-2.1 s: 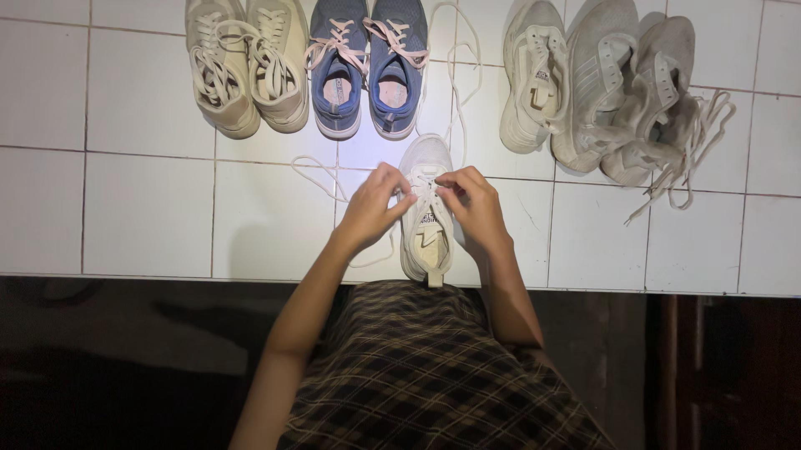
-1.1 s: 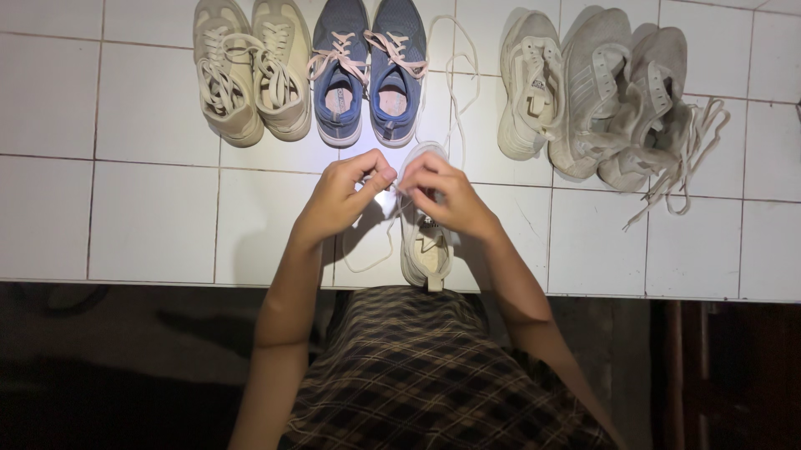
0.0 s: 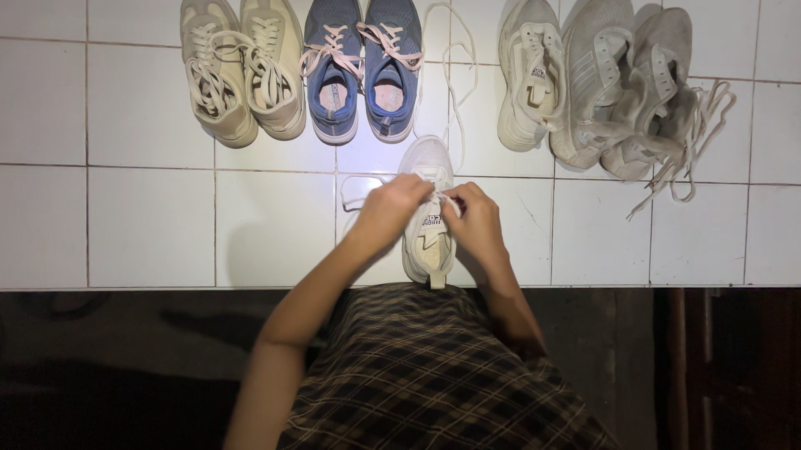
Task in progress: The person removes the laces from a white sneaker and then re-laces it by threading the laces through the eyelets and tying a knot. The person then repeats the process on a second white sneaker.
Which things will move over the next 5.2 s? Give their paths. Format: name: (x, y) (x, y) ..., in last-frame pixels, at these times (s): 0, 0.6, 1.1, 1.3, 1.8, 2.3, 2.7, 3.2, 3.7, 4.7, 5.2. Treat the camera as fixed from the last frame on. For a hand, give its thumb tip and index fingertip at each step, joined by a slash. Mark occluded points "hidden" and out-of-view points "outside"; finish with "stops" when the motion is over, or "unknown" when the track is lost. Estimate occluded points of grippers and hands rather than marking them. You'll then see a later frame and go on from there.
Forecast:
white shoelace: (436, 196) (438, 196) (438, 195) (438, 198) (453, 193) (442, 194) (447, 194) (443, 190) (439, 192) (430, 185) (426, 185)
left hand: (425, 202)/(428, 191) (431, 205)/(429, 196) (436, 202)/(431, 196) (439, 205)/(432, 196) (416, 199)/(413, 185) (435, 192)/(430, 188) (424, 203)/(425, 190) (428, 201)/(427, 187) (422, 200)/(411, 194) (383, 243)/(369, 224) (377, 259)/(365, 229)
right hand: (444, 202)/(447, 195) (445, 206)/(443, 193) (451, 199)/(443, 190) (451, 193)/(447, 194) (684, 205)/(678, 199) (446, 202)/(450, 196) (483, 192)/(487, 186) (453, 198)/(457, 194) (470, 191)/(466, 182) (449, 194)/(436, 186) (450, 190)/(434, 180)

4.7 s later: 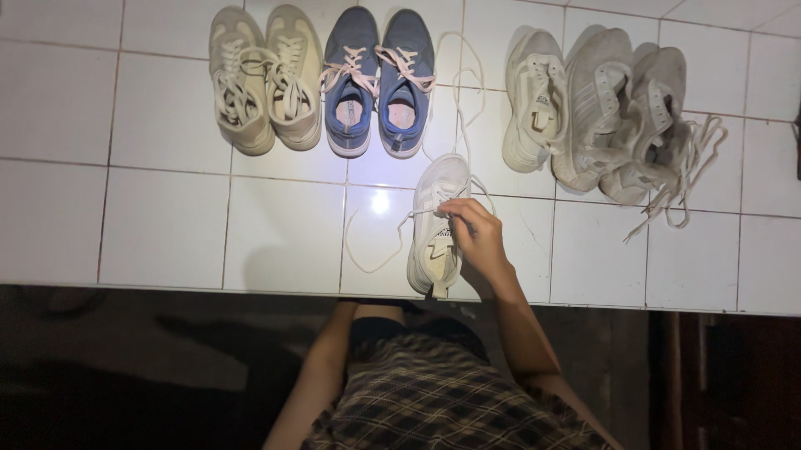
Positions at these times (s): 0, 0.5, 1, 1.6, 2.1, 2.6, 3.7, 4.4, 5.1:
white shoelace: (439, 206) (435, 207) (437, 205) (428, 208) (424, 213) (413, 205) (429, 210) stops
left hand: (388, 260)/(374, 240) (381, 276)/(370, 245) (385, 299)/(369, 300) (420, 216)/(416, 208) (417, 217)/(419, 217) (243, 150)/(251, 148) (403, 218)/(392, 215) (414, 217)/(412, 219) (416, 216)/(415, 210)
right hand: (456, 216)/(444, 207) (458, 212)/(443, 202) (458, 207)/(454, 198) (437, 222)/(441, 216) (426, 223)/(430, 217) (432, 241)/(460, 200) (452, 220)/(448, 210) (443, 226)/(443, 215) (441, 232)/(438, 206)

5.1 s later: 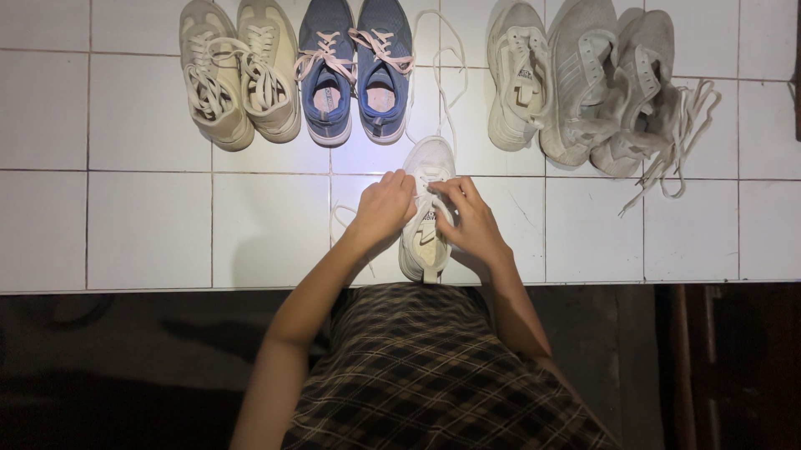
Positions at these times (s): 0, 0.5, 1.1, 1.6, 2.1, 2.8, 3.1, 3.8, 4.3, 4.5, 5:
white shoelace: (423, 188) (404, 182) (400, 177) (426, 183) (438, 189) (439, 193) (439, 191) (437, 190) (440, 189) (443, 185) (458, 179)
left hand: (411, 198)/(409, 192) (323, 137)/(334, 162) (289, 138)/(314, 163) (409, 159)/(405, 137) (432, 193)/(425, 188) (430, 206)/(429, 198) (432, 208)/(434, 200) (433, 208)/(433, 195) (437, 203)/(433, 192) (433, 188)/(429, 183) (430, 180)/(432, 170)
right hand: (436, 212)/(430, 185) (434, 202)/(425, 183) (408, 189)/(406, 172) (441, 209)/(444, 189) (447, 207)/(442, 198) (446, 208)/(443, 198) (447, 208)/(443, 199) (445, 208)/(443, 197) (448, 199)/(444, 194) (470, 180)/(468, 179) (637, 168)/(639, 164)

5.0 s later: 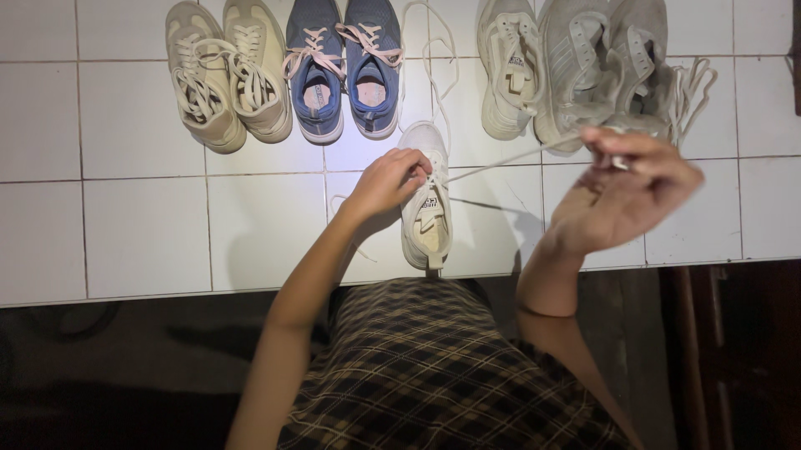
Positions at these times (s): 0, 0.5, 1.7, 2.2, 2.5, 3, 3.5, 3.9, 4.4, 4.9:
white shoelace: (448, 179) (429, 176) (418, 178) (413, 175) (398, 181) (417, 183) (413, 184) (416, 177) (413, 161) (412, 176)
left hand: (423, 180)/(425, 170) (414, 185)/(404, 187) (410, 197)/(412, 197) (402, 179)/(400, 178) (271, 104)/(277, 102) (419, 197)/(406, 190) (407, 196)/(394, 199) (417, 180)/(411, 182) (317, 151)/(336, 174) (358, 146)/(347, 146)
right hand: (626, 162)/(629, 158) (450, 190)/(450, 183) (425, 199)/(423, 177) (419, 198)/(418, 168) (434, 194)/(447, 158) (432, 193)/(433, 182) (435, 196)/(425, 183) (417, 194)/(419, 172) (463, 153)/(460, 152) (431, 204)/(442, 167)

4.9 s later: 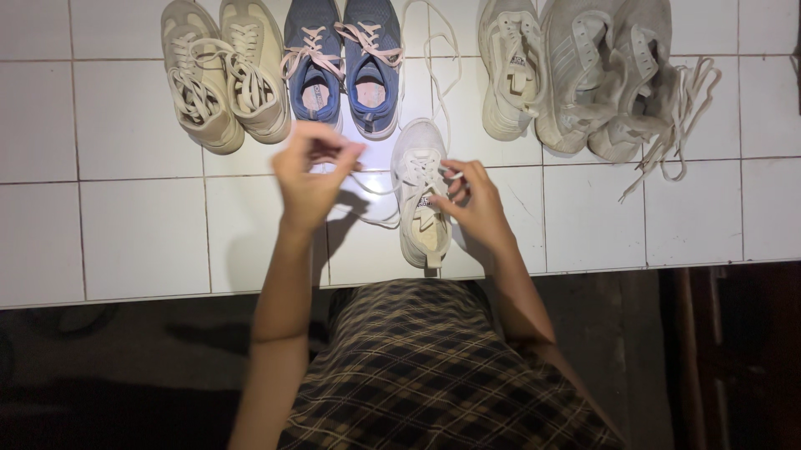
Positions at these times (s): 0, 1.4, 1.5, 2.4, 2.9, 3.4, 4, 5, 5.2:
white shoelace: (413, 176) (440, 185) (445, 185) (436, 180) (438, 183) (426, 177) (424, 179) (434, 176) (440, 174)
left hand: (359, 147)/(347, 147) (438, 194)/(431, 185) (432, 194)/(427, 183) (426, 189)/(420, 184) (431, 204)/(430, 188) (414, 194)/(405, 189) (412, 218)/(408, 199) (443, 184)/(433, 164) (444, 202)/(439, 160)
right hand: (432, 203)/(443, 166) (481, 173)/(475, 175) (539, 161)/(526, 159) (448, 190)/(450, 189) (461, 193)/(462, 194) (449, 198)/(449, 193) (451, 207)/(449, 202) (445, 185)/(439, 176) (445, 170)/(444, 168)

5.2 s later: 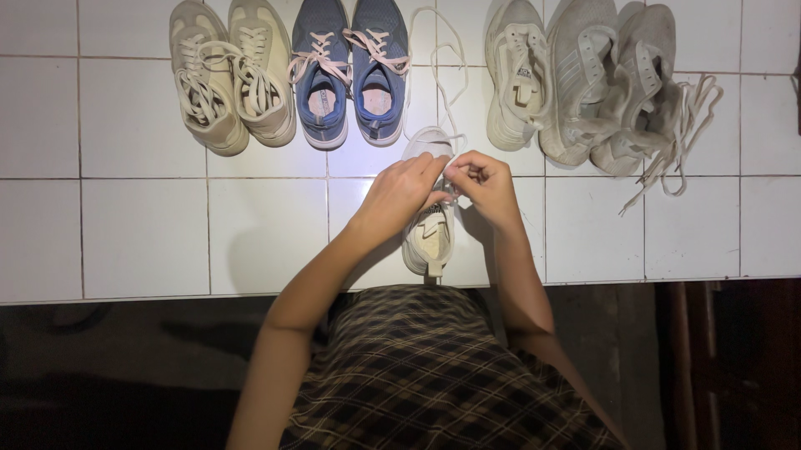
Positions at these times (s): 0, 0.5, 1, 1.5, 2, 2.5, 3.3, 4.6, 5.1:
white shoelace: (444, 175) (449, 175) (451, 175) (436, 190) (433, 187) (435, 191) (446, 187) (436, 195) (433, 196)
left hand: (448, 202)/(444, 160) (451, 199)/(451, 192) (441, 177)/(427, 170) (386, 202)/(377, 189) (429, 197)/(416, 196) (422, 198)/(421, 186) (442, 200)/(459, 194) (419, 204)/(408, 198) (396, 204)/(391, 204)
right hand: (449, 171)/(448, 169) (458, 167)/(465, 161) (476, 179)/(482, 173) (494, 193)/(520, 177) (451, 198)/(452, 195) (456, 198)/(458, 196) (469, 169)/(466, 185) (480, 181)/(474, 185) (489, 185)/(485, 188)

